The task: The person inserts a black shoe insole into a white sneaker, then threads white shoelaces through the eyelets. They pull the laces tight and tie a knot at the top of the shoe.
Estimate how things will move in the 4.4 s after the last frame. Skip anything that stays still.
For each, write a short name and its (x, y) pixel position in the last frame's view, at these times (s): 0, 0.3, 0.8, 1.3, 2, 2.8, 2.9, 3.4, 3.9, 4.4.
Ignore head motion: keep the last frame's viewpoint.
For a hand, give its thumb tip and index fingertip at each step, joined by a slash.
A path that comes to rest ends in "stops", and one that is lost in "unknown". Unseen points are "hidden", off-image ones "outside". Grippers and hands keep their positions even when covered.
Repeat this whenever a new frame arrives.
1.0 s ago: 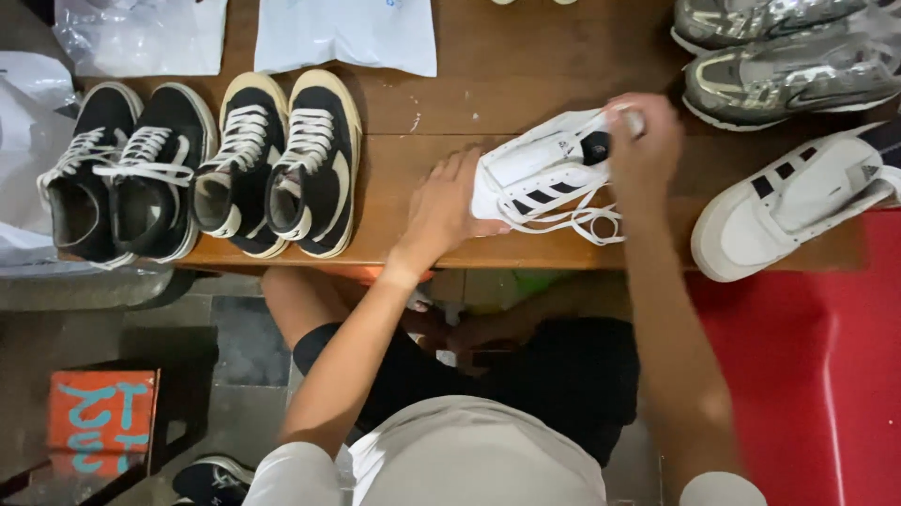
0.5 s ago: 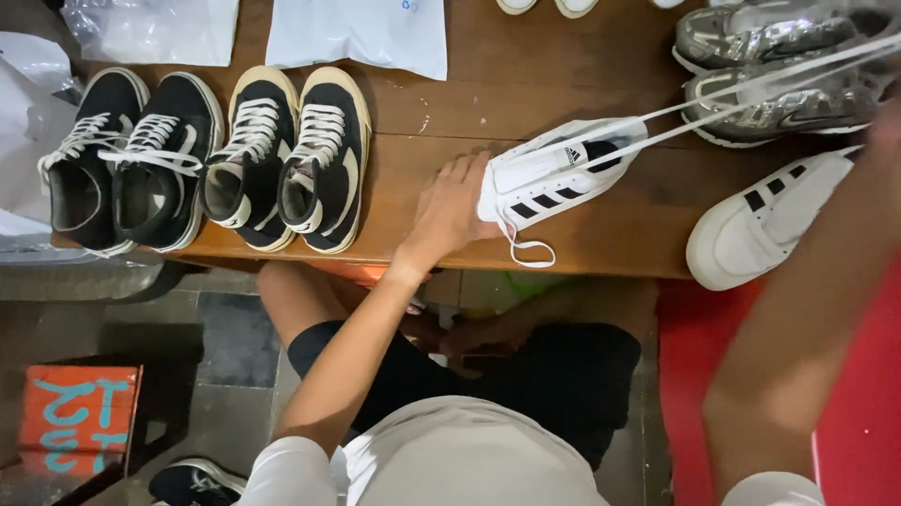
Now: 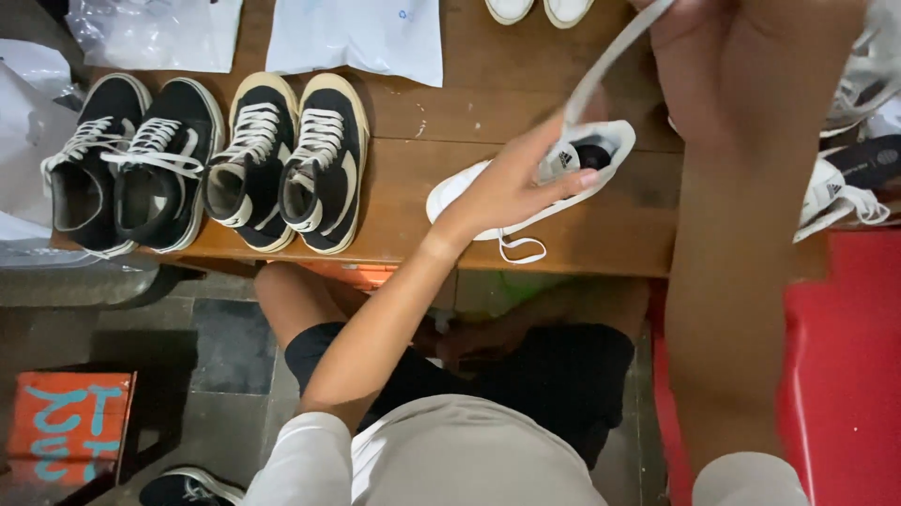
white shoelace: (588, 87) (527, 137) (530, 138) (503, 157) (483, 174) (539, 137) (586, 131) (649, 103) (622, 108) (628, 94)
left hand: (589, 173)/(590, 118) (499, 131)/(508, 146) (484, 191)/(471, 193) (447, 224)/(457, 229) (368, 217)/(378, 197) (499, 224)/(462, 181) (498, 220)/(458, 178) (494, 216)/(471, 180) (508, 212)/(481, 163) (497, 203)/(490, 167)
right hand: outside/(707, 8) (584, 147)/(586, 150) (521, 159)/(510, 153) (520, 146)/(511, 143) (518, 147)/(511, 146) (545, 138)/(539, 138) (604, 131)/(596, 116) (740, 39)/(736, 59) (651, 74)/(654, 80) (707, 21)/(709, 28)

